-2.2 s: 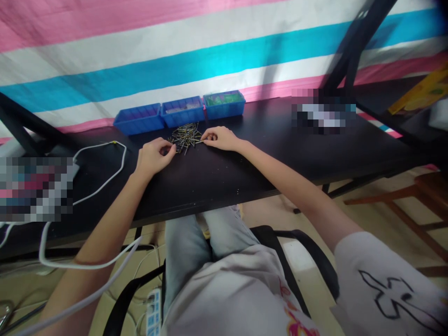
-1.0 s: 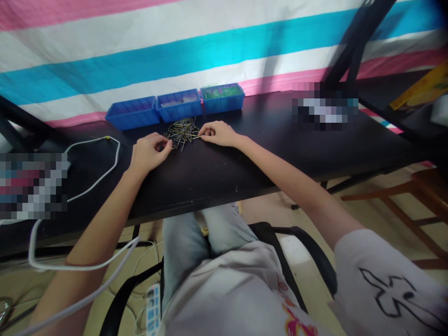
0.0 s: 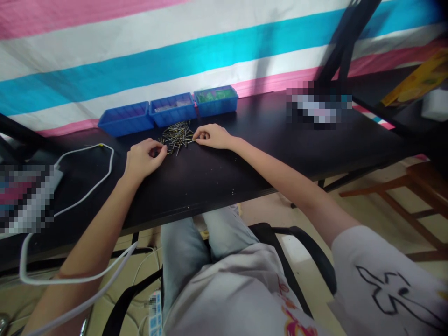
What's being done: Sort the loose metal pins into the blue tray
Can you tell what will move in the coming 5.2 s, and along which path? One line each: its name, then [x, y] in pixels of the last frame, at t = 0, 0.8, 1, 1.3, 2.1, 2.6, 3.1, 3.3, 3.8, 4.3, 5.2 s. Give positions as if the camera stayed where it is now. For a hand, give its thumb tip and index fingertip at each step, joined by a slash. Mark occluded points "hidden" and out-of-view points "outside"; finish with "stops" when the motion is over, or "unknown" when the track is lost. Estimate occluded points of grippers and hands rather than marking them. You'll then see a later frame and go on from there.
left hand: [166, 149]/[165, 151] [168, 148]/[168, 143] [174, 149]/[175, 144] [175, 150]/[177, 151] [171, 131]/[174, 129] [168, 131]/[172, 130] [174, 135]/[176, 134] [163, 129]/[167, 129] [158, 127]/[160, 129] [163, 129]/[162, 130] [169, 133]/[168, 130]
right hand: [199, 141]/[195, 140] [198, 141]/[195, 140] [197, 141]/[195, 142] [192, 130]/[196, 137] [172, 128]/[171, 131] [171, 133]/[171, 138] [171, 128]/[174, 132] [173, 125]/[179, 131] [179, 116]/[180, 124] [197, 106]/[193, 115] [197, 106]/[194, 115]

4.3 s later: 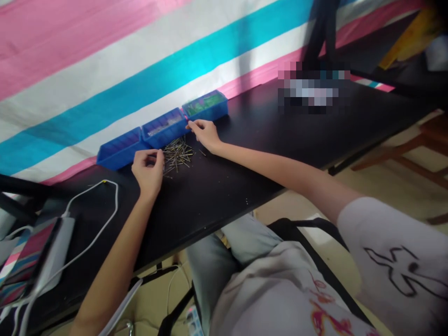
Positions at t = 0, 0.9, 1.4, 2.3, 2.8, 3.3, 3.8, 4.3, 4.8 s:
thin metal pin: [160, 151] [166, 152] [168, 153] [171, 153] [172, 154] [174, 152] [171, 155] [110, 136] hidden
left hand: [160, 153]/[160, 153] [167, 155]/[166, 152] [168, 155]/[167, 152] [172, 156]/[169, 150] [172, 156]/[169, 150] [172, 157]/[175, 154] [169, 155]/[173, 158] [112, 135]/[113, 134] [169, 165]/[164, 165]
right hand: [189, 121]/[187, 130] [189, 121]/[188, 130] [188, 122]/[187, 131] [187, 123]/[187, 132] [188, 123]/[187, 132] [176, 148]/[175, 153] [174, 158]/[179, 160] [178, 143]/[181, 147] [184, 162]/[179, 146]

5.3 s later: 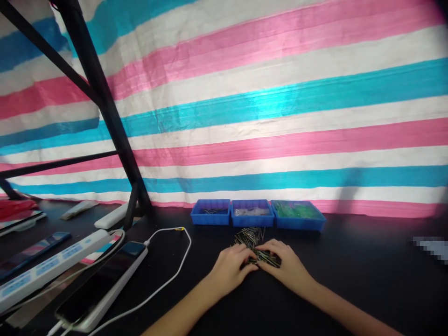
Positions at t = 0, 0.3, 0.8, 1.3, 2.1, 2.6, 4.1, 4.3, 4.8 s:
thin metal pin: hidden hidden hidden [260, 255] [262, 256] [260, 255] [208, 210] [213, 208] hidden
left hand: [258, 268]/[257, 263] [253, 258]/[255, 256] [257, 258]/[256, 250] [259, 259]/[261, 255] [261, 262]/[262, 258] [259, 258]/[258, 257] [208, 213]/[206, 207] [211, 213]/[211, 206] [211, 211]/[209, 203]
right hand: [260, 262]/[255, 252] [264, 251]/[260, 250] [268, 244]/[264, 246] [264, 258]/[261, 258] [265, 255]/[264, 254] [264, 255]/[262, 252] [265, 257]/[266, 261] [265, 259]/[265, 263] [264, 262]/[263, 268]

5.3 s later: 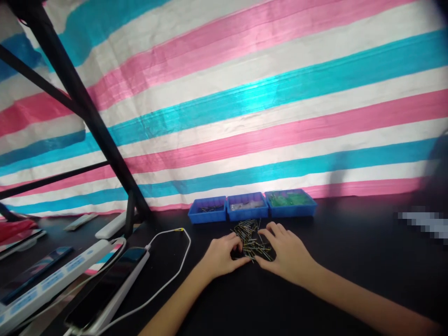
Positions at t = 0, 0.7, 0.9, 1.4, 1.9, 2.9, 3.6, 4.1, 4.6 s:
thin metal pin: hidden [259, 250] [255, 248] [255, 253] [257, 254] [228, 222] [205, 213] hidden hidden
left hand: [250, 262]/[240, 255] [257, 256]/[260, 251] [253, 250]/[253, 247] [256, 256]/[255, 253] [255, 257]/[257, 252] [229, 225]/[228, 221] [205, 215]/[206, 213] [209, 216]/[208, 208] [226, 273]/[229, 259]
right hand: [261, 255]/[260, 237] [266, 249]/[262, 250] [262, 250]/[257, 249] [262, 254]/[255, 255] [264, 256]/[259, 256] [263, 241]/[258, 243] [262, 246]/[254, 244] [262, 250]/[255, 248] [262, 248]/[257, 247]

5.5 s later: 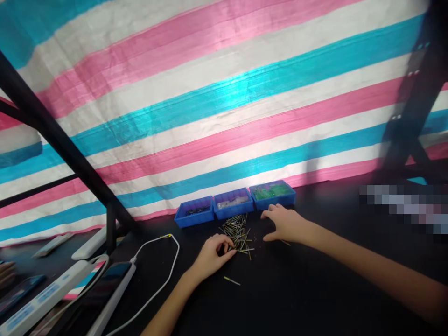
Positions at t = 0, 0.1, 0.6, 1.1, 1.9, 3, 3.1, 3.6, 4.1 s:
brass and silver pin: [232, 281] [232, 281] [237, 277] [242, 249] [245, 249] [243, 236] [226, 229] [189, 213] [191, 213]
left hand: [237, 252]/[233, 249] [239, 261]/[234, 254] [239, 284]/[238, 273] [242, 249]/[239, 249] [242, 251]/[242, 249] [237, 240]/[236, 238] [225, 231]/[224, 228] [187, 217]/[184, 213] [188, 216]/[189, 214]
right hand: [268, 238]/[263, 220] [278, 241]/[272, 226] [267, 240]/[265, 240] [244, 244]/[244, 247] [245, 244]/[245, 246] [246, 235]/[246, 237] stops

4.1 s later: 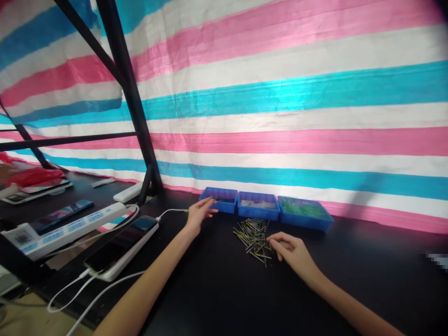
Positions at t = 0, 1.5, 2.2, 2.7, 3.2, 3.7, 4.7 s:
left hand: [214, 200]/[213, 198] [250, 248]/[251, 248] [250, 239]/[250, 239] [261, 246]/[258, 246] [261, 252]/[262, 249] [259, 255]/[261, 255] [259, 246]/[260, 246]
right hand: [270, 241]/[268, 243] [265, 254]/[263, 243] [267, 245]/[263, 236] [266, 252]/[262, 250] [268, 254]/[262, 252] [266, 260]/[260, 253] [263, 259]/[263, 254]

